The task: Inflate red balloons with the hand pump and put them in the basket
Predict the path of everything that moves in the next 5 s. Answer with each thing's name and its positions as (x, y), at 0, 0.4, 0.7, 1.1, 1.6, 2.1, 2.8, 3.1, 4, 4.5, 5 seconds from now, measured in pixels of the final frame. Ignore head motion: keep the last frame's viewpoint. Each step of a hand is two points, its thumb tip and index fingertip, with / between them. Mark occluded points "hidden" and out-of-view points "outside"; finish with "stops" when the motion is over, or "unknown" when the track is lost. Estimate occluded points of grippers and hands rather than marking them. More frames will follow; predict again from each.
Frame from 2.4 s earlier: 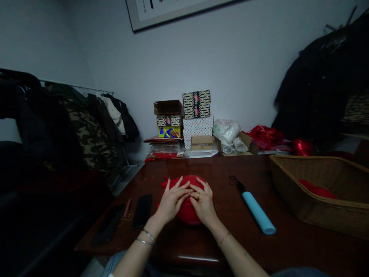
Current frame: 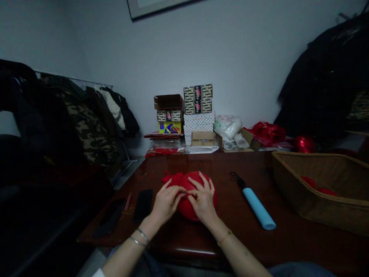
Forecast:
inflated red balloon: (195, 196) (202, 192) (203, 191) (201, 189) (190, 195) (187, 197) (188, 198) (185, 203) (188, 197) (191, 201) (198, 201)
left hand: (183, 195)/(187, 193) (188, 198)/(190, 193) (187, 196)/(189, 193) (179, 192)/(180, 191) (179, 194)/(177, 194) (174, 185)/(170, 189) (178, 189)/(177, 178) (187, 199)/(188, 187) (189, 199)/(200, 192) (185, 195)/(194, 197) (185, 189)/(188, 185)
right hand: (190, 194)/(185, 194) (191, 193)/(186, 193) (188, 191)/(184, 192) (190, 193)/(185, 191) (191, 194)/(184, 192) (190, 192)/(185, 190) (187, 194)/(184, 194) (186, 194)/(190, 205) (192, 194)/(187, 188) (194, 195)/(193, 197) (190, 199)/(185, 199)

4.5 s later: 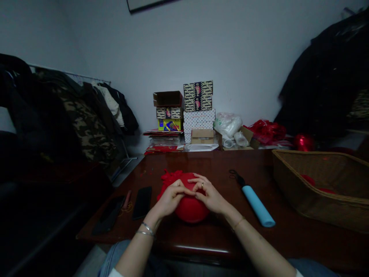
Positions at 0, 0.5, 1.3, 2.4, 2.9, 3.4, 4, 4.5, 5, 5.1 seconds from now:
inflated red balloon: (191, 199) (198, 199) (192, 199) (194, 197) (201, 196) (201, 196) (198, 198) (198, 197) (193, 199) (193, 200)
left hand: (185, 193)/(194, 195) (185, 187)/(188, 182) (188, 189)/(187, 187) (182, 200)/(185, 191) (182, 198)/(183, 197) (180, 198)/(182, 196) (180, 198)/(183, 193) (179, 197)/(180, 195) (175, 193)/(176, 191) (175, 192)/(176, 191)
right hand: (194, 193)/(193, 195) (190, 197)/(185, 197) (187, 194)/(186, 183) (187, 192)/(186, 195) (186, 195)/(184, 198) (184, 197)/(183, 197) (186, 195)/(185, 197) (183, 195)/(183, 198) (185, 196)/(182, 197) (186, 195)/(181, 195)

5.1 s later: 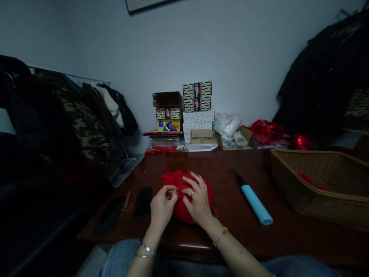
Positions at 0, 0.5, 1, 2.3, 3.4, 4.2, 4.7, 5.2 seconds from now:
inflated red balloon: (193, 199) (185, 197) (188, 199) (211, 185) (266, 164) (302, 153) (320, 156) (338, 160)
left hand: (175, 192)/(176, 191) (184, 196)/(182, 181) (181, 192)/(182, 186) (213, 179)/(216, 175) (260, 172)/(266, 170) (298, 163)/(310, 158) (314, 164)/(323, 158) (330, 166)/(338, 162)
right hand: (186, 194)/(181, 194) (187, 190)/(182, 190) (184, 193)/(181, 194) (212, 182)/(208, 175) (262, 175)/(272, 157) (308, 169)/(325, 151) (321, 171)/(340, 152) (337, 173)/(356, 155)

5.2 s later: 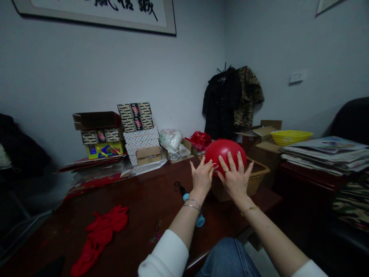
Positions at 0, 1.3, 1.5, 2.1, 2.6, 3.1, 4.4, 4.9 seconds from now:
inflated red balloon: (225, 158) (222, 171) stops
light blue hand pump: (191, 206) (191, 206) (191, 206) (191, 206) (191, 206) (191, 206) (180, 210) (161, 212)
small limp red balloon: (84, 262) (84, 262) (84, 262) (84, 262) (84, 262) hidden (85, 261) (83, 248)
left hand: (213, 168)/(216, 164) (202, 174)/(198, 164) (193, 180)/(188, 168) (157, 205)/(152, 192) (123, 229)/(117, 217) (90, 248)/(87, 236) (82, 249)/(86, 246) (76, 237)/(77, 234)
right hand: (218, 171)/(220, 157) (214, 176)/(218, 162) (205, 179)/(209, 164) (168, 201)/(169, 186) (154, 219)/(153, 204) (163, 213)/(164, 198) (183, 215)/(185, 201) (169, 218)/(166, 201)

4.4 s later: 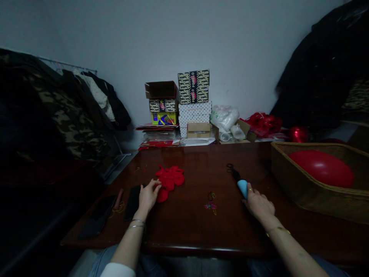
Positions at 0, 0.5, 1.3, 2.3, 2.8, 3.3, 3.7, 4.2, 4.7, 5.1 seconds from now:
light blue hand pump: (245, 192) (229, 186) (215, 201) (214, 203) (209, 202) (209, 203) (208, 204) (206, 202) (207, 202) (210, 201)
small limp red balloon: (161, 194) (161, 185) (165, 188) (170, 190) (171, 188) (175, 184) (175, 182) (159, 167) (165, 171) (178, 170)
left hand: (160, 186)/(161, 185) (158, 176)/(157, 174) (177, 188)/(178, 185) (187, 194)/(186, 187) (180, 179)/(188, 180) (182, 178)/(188, 180) (184, 178)/(188, 180) (169, 167)/(172, 170) (172, 168)/(176, 171) (188, 174)/(190, 179)
right hand: (246, 198)/(249, 185) (234, 195)/(231, 177) (227, 211)/(213, 191) (226, 211)/(211, 191) (220, 212)/(208, 192) (217, 215)/(209, 192) (214, 216)/(208, 194) (216, 215)/(207, 195) (216, 216)/(208, 196) (216, 213)/(210, 193)

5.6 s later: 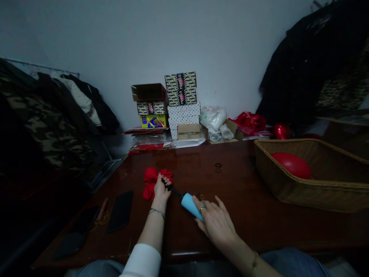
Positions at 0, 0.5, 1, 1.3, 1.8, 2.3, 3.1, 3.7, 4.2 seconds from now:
small limp red balloon: (151, 175) (161, 173) (164, 178) (165, 181) (156, 167) (157, 170) (147, 167) (161, 172) (152, 175)
left hand: (161, 174)/(162, 177) (171, 174)/(173, 178) (172, 177)/(174, 179) (174, 177)/(177, 181) (162, 169)/(164, 173) (166, 171)/(169, 175) (157, 168)/(159, 172) (173, 171)/(174, 175) (165, 174)/(165, 176)

